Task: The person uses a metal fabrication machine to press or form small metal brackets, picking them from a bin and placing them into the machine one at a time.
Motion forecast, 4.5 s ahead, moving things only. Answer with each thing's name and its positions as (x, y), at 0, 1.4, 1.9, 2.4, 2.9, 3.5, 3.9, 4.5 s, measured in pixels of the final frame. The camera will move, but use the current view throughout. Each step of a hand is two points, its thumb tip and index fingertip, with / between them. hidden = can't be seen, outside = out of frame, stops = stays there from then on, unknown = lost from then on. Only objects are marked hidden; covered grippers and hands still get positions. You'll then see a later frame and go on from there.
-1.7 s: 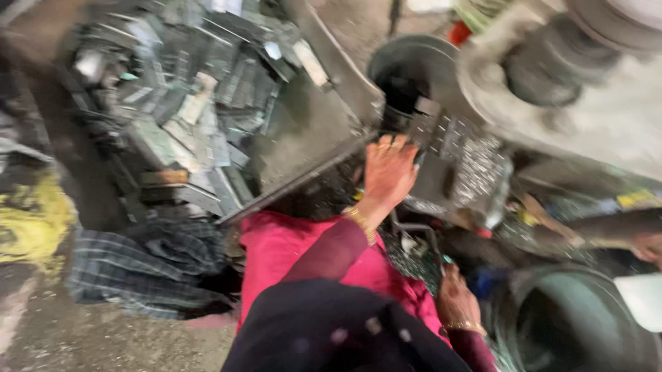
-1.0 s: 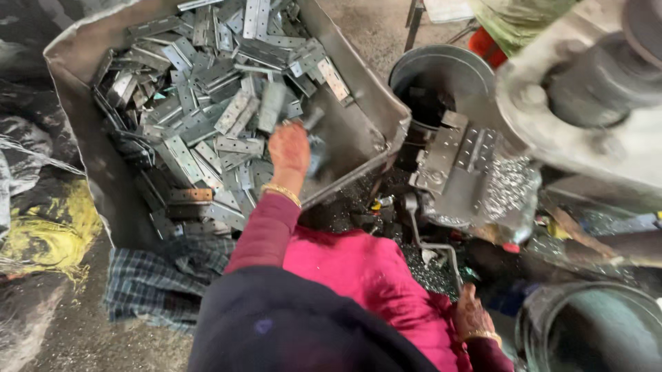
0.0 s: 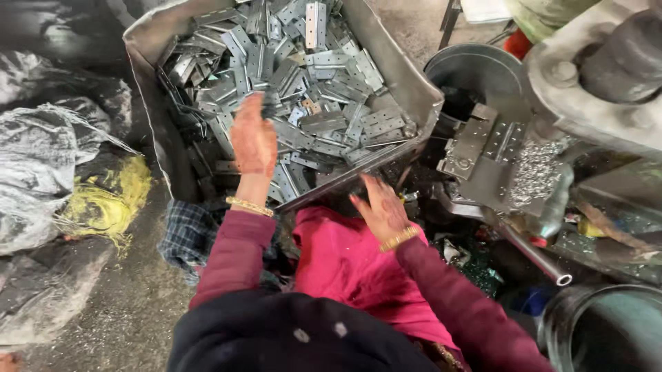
bent metal lever handle: (514, 238) (513, 256) (485, 273) (473, 267) (475, 266) (471, 271) (488, 259) (489, 257)
perforated steel hinge: hidden (492, 178) (484, 171) (483, 166) (490, 157) (491, 149) (493, 207) (476, 190)
left hand: (261, 123)/(257, 96) (488, 218)/(499, 204) (482, 204)/(474, 190) (478, 205)/(474, 187) (489, 188)/(481, 180) (492, 176)/(490, 163) (473, 225)/(476, 210) (470, 212)/(467, 205)
right hand: (352, 196)/(361, 170) (518, 276)/(531, 258) (494, 309)/(501, 296) (479, 309)/(494, 296) (484, 309)/(496, 293) (478, 308)/(493, 286) (492, 294)/(502, 276) (500, 295)/(506, 279)

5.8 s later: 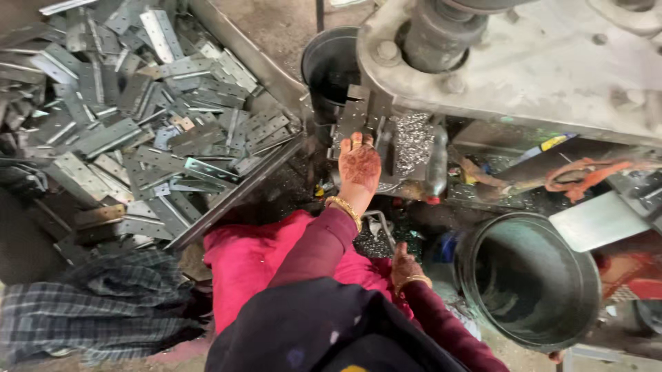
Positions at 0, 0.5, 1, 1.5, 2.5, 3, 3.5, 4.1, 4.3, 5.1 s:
perforated steel hinge: hidden hidden hidden (252, 121) (375, 142) (373, 128) (372, 118) (372, 149) (368, 161) (369, 144)
left hand: (369, 158)/(367, 156) (371, 156)/(365, 153) (302, 146)/(301, 137) (260, 127)/(251, 116) (366, 170)/(365, 168) (370, 154)/(369, 151) (351, 140)/(350, 138) (383, 154)/(371, 141) (369, 184)/(365, 182) (364, 167)/(364, 166)
right hand: (397, 257)/(401, 246) (406, 256)/(412, 242) (400, 260)/(407, 246) (402, 265)/(406, 249) (411, 261)/(415, 251) (399, 260)/(403, 249) (400, 259)/(404, 247) (407, 248)/(408, 238) (408, 246)/(412, 227) (402, 256)/(406, 244)

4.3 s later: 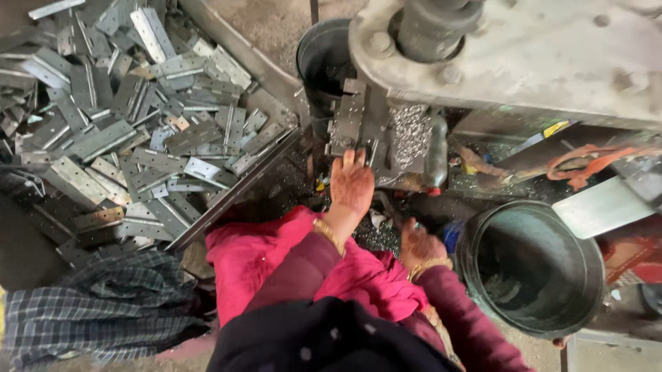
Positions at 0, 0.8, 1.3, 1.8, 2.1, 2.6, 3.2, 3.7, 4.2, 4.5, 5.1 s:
bent metal lever handle: (390, 209) (388, 216) (384, 222) (386, 220) (384, 217) (395, 214) (394, 209) (389, 215) (394, 214) (390, 216) (392, 210)
perforated steel hinge: (365, 153) (366, 135) (366, 123) (369, 112) hidden hidden hidden hidden hidden hidden hidden
perforated steel hinge: hidden hidden hidden hidden hidden (235, 132) (371, 141) (364, 129) (371, 121) (368, 115) (372, 151)
left hand: (367, 176)/(363, 174) (362, 159)/(362, 158) (366, 155)/(361, 155) (371, 139)/(368, 134) (284, 157)/(276, 145) (238, 139)/(228, 130) (373, 168)/(373, 158) (369, 156)/(367, 147) (372, 144)/(366, 137) (374, 140)/(368, 130) (365, 182)/(364, 162)
right hand: (409, 237)/(413, 219) (403, 248)/(406, 235) (395, 251)/(400, 236) (399, 248)/(403, 235) (400, 252)/(405, 234) (409, 247)/(414, 240) (417, 236)/(420, 221) (406, 254)/(415, 238) (413, 251)/(420, 236) (408, 253)/(414, 239) (410, 241)/(413, 222)

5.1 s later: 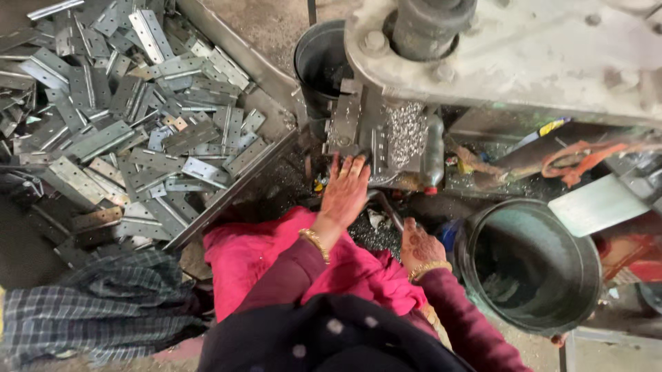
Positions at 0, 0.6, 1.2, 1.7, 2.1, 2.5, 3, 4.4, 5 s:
perforated steel hinge: (370, 153) (369, 156) (365, 137) (369, 140) (366, 121) (367, 112) hidden hidden hidden
left hand: (363, 183)/(362, 164) (381, 184)/(378, 176) (365, 167)/(363, 167) (368, 161)/(364, 162) (365, 160)/(364, 158) (367, 149)/(363, 145) (267, 164)/(266, 155) (370, 164)/(366, 166) (364, 162)/(362, 163)
right hand: (408, 242)/(410, 223) (411, 243)/(416, 223) (401, 249)/(405, 236) (409, 252)/(409, 239) (403, 247)/(411, 233) (401, 248)/(408, 235) (401, 249)/(407, 238) (409, 232)/(409, 221) (409, 249)/(415, 234)

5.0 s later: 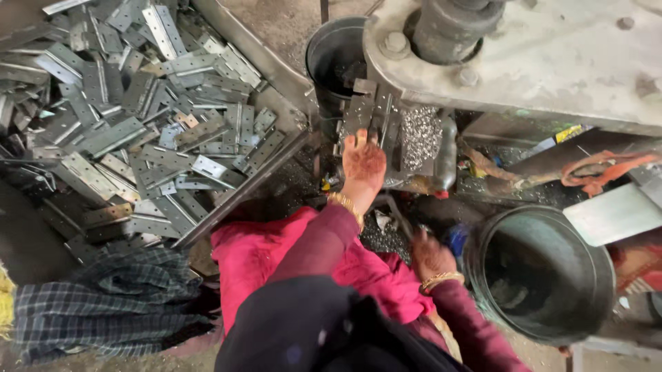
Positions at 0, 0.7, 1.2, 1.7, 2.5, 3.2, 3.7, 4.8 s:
perforated steel hinge: (380, 126) (382, 121) (382, 110) (380, 154) (377, 137) (376, 129) (380, 121) hidden
left hand: (372, 161)/(370, 161) (381, 150)/(376, 148) (385, 137)/(380, 135) (375, 181)/(381, 168) (377, 156)/(373, 158) (378, 161)/(375, 164) (377, 155)/(373, 154) (259, 148)/(253, 143)
right hand: (415, 249)/(422, 234) (415, 245)/(422, 235) (406, 247)/(413, 232) (412, 239)/(421, 221) (410, 251)/(414, 233) (408, 252)/(415, 234) (405, 252)/(415, 238) (409, 262)/(412, 252)

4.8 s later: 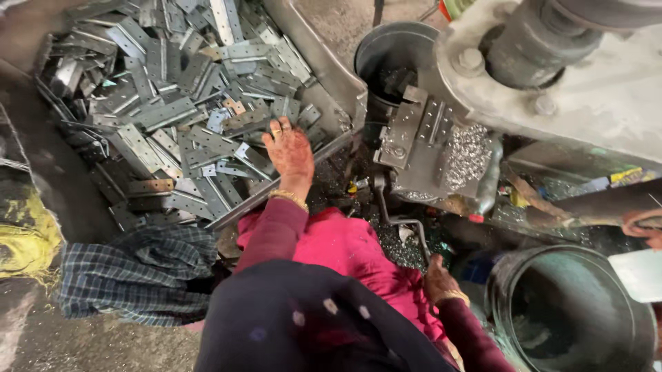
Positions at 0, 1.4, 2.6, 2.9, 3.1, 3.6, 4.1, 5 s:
bent metal lever handle: (420, 229) (415, 228) (427, 218) (428, 233) (429, 220) (425, 220) (417, 224) (422, 218)
perforated steel hinge: (295, 132) (422, 129) (425, 167) (430, 146) (420, 155) (423, 141) (428, 129) hidden
left hand: (300, 134)/(295, 129) (423, 155)/(416, 147) (415, 182)/(423, 171) (443, 165)/(439, 156) (414, 184)/(411, 177) (417, 168)/(414, 165) (423, 155)/(420, 154) (400, 147)/(395, 128)
right hand: (430, 271)/(435, 261) (423, 260)/(431, 247) (441, 254)/(445, 236) (441, 254)/(445, 247) (445, 253)/(451, 235) (435, 257)/(445, 240) (425, 262)/(435, 248) (433, 263)/(439, 252)

